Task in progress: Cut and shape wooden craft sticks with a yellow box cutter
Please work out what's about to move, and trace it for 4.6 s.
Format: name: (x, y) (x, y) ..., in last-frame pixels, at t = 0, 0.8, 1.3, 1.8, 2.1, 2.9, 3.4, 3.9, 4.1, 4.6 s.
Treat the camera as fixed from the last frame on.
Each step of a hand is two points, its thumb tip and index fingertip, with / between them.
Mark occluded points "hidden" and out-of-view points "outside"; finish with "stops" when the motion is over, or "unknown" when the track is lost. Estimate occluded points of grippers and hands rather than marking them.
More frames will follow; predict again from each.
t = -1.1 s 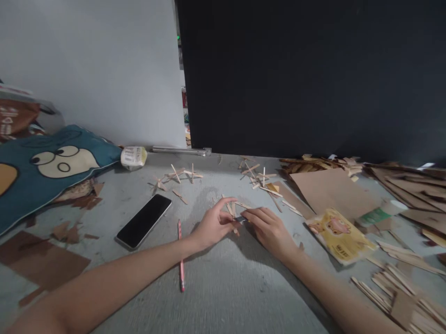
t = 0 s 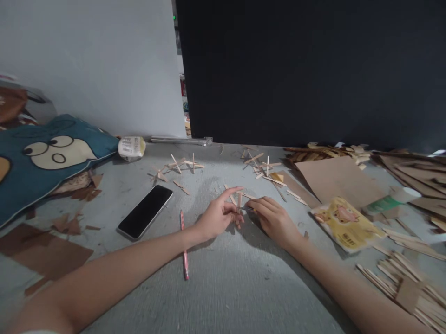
left hand: (245, 216)/(243, 191) (248, 213)/(242, 221) (249, 215)/(242, 228) (250, 212)/(243, 220) (250, 214)/(243, 221) (241, 218)/(238, 226) stops

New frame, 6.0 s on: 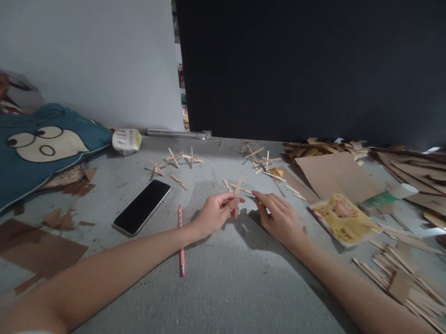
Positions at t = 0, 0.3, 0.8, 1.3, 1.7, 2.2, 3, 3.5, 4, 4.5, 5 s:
yellow and black box cutter: (255, 199) (251, 199) (251, 200) (264, 213) (264, 218) (263, 220) (263, 219) (256, 232) (256, 236) stops
flat wooden craft stick: (237, 191) (238, 192) (238, 193) (248, 202) (249, 205) (249, 207) (237, 196) (235, 187) (235, 193) stops
left hand: (243, 198)/(243, 206) (244, 201)/(242, 199) (244, 201)/(238, 198) (247, 207)/(238, 211) (246, 208)/(238, 214) (244, 211)/(239, 217) (240, 197)/(237, 202) (238, 195)/(236, 195) (241, 201)/(237, 197) (238, 203)/(236, 197) (238, 204)/(237, 197)
right hand: (260, 204)/(248, 193) (257, 205)/(246, 200) (257, 205)/(246, 199) (252, 208)/(248, 206) (252, 213)/(247, 211) (252, 215)/(248, 216) (250, 210)/(247, 210) (244, 211)/(244, 216) (243, 214)/(245, 226) stops

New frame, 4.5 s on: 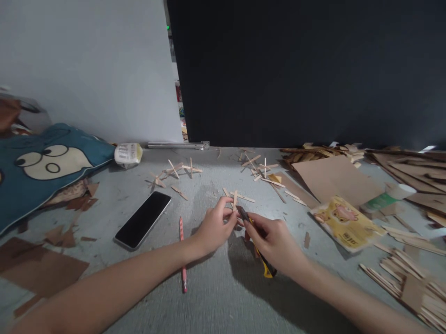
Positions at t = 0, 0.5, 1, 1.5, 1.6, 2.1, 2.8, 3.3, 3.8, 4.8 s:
yellow and black box cutter: (258, 245) (257, 247) (256, 252) (254, 249) (254, 249) (255, 250) (255, 255) (255, 252) (267, 228) (269, 225)
flat wooden craft stick: (235, 200) (235, 200) (240, 206) (237, 201) (236, 201) (236, 202) (237, 204) (238, 203) (232, 197) (248, 214)
left hand: (239, 212)/(237, 205) (239, 212)/(238, 205) (239, 216)/(242, 208) (242, 212)/(239, 205) (243, 212)/(239, 205) (241, 213)/(238, 207) (239, 213)/(238, 207) (240, 215)/(241, 207) (239, 205)/(232, 204) (252, 223)/(243, 226)
right hand: (243, 223)/(247, 236) (243, 222)/(246, 236) (245, 227)/(245, 239) (244, 224)/(243, 236) (245, 224)/(244, 237) (244, 227)/(245, 240) (241, 227)/(242, 240) (243, 224)/(242, 237) (262, 220)/(255, 214) (252, 218)/(247, 219)

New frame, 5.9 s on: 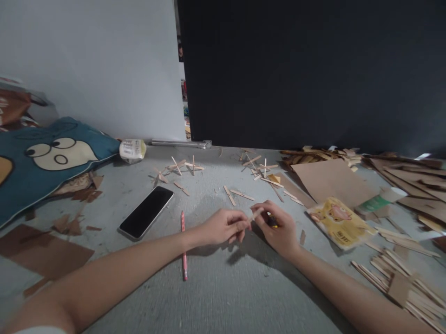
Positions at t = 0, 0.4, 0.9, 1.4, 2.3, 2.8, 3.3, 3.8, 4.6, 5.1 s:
yellow and black box cutter: (270, 220) (264, 218) (261, 227) (259, 230) (256, 238) (256, 239) (255, 241) stops
flat wooden craft stick: (255, 215) (238, 193) (238, 194) (236, 197) (238, 196) stops
left hand: (252, 222)/(248, 232) (240, 201)/(238, 201) (239, 200)/(237, 202) (237, 201)/(234, 204) (236, 206)/(235, 214) (237, 208)/(240, 210) (237, 210)/(240, 211) (240, 211)/(241, 215) (241, 205)/(243, 210) (241, 206)/(242, 212)
right hand: (256, 211)/(252, 211) (255, 216)/(259, 214) (251, 207)/(250, 218) (249, 208)/(246, 217) (242, 214)/(237, 221) (242, 214)/(234, 221) (241, 215)/(235, 224) (241, 215)/(234, 222) (243, 214)/(239, 229) (244, 213)/(238, 229)

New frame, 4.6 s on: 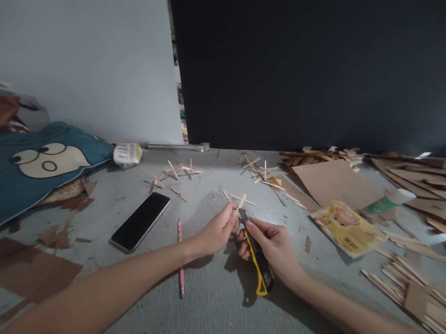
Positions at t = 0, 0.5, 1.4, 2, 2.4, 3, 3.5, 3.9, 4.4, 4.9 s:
yellow and black box cutter: (258, 256) (256, 255) (273, 214) (261, 222) (257, 223) (246, 213) (249, 208) (257, 205) (250, 216) (240, 217)
flat wooden craft stick: (241, 202) (240, 201) (244, 208) (244, 215) (245, 216) (236, 209) (239, 208) (238, 203) stops
left hand: (241, 212)/(244, 217) (241, 213)/(243, 219) (244, 220)/(247, 223) (247, 225)/(250, 221) (245, 225)/(248, 221) (235, 222)/(239, 218) (238, 220)/(241, 217) (240, 214)/(239, 218) (240, 220)/(242, 220) (242, 224)/(239, 236)
right hand: (244, 221)/(240, 238) (245, 220)/(239, 238) (253, 212)/(258, 210) (248, 217)/(247, 219) (247, 219)/(245, 218) (239, 211)/(238, 213) (243, 204)/(243, 207) (247, 203)/(246, 204) (246, 213)/(240, 211) (248, 219)/(238, 214)

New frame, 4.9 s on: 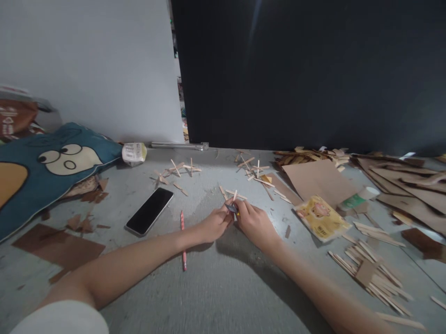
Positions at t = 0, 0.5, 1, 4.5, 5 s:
yellow and black box cutter: (234, 210) (234, 209) (248, 202) (264, 214) (254, 219)
flat wooden craft stick: (234, 198) (235, 198) (235, 205) (222, 200) (234, 210)
left hand: (235, 215)/(232, 225) (235, 214)/(233, 223) (238, 211)/(237, 214) (226, 196)/(220, 201) (227, 215)/(230, 225)
right hand: (241, 211)/(233, 207) (239, 210)/(234, 211) (239, 205)/(240, 208) (251, 194)/(258, 201) (242, 199)/(249, 208)

